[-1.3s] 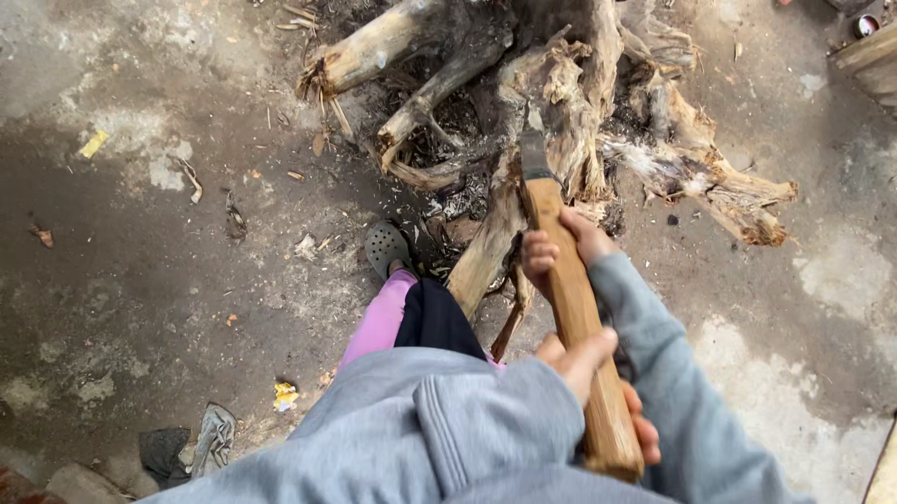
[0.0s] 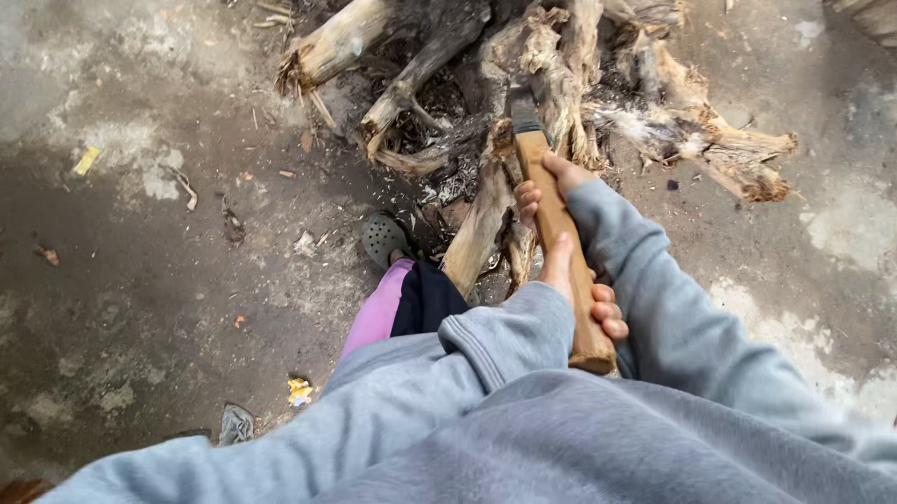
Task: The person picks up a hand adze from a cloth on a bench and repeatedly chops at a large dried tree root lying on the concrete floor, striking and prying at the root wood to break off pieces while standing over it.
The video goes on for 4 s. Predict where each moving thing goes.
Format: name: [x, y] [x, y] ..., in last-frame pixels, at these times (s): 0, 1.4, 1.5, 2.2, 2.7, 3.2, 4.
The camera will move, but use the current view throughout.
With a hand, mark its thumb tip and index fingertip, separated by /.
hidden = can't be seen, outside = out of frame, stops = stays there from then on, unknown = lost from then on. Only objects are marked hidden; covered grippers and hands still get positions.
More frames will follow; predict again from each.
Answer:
wooden-handled hand adze: [558, 235] [559, 245] [571, 233] [570, 210] [579, 240] [613, 199] [597, 234]
left hand: [558, 236]/[592, 271] [598, 274]/[583, 301] [626, 265]/[597, 288] [607, 222]/[590, 244] [609, 265]/[654, 329] [674, 223]/[693, 258] [707, 316]/[631, 309]
right hand: [544, 163]/[535, 185] [554, 165]/[523, 165] [555, 169]/[535, 160] [558, 147]/[541, 148] [547, 172]/[543, 168] [562, 154]/[564, 159] [575, 160]/[535, 178]

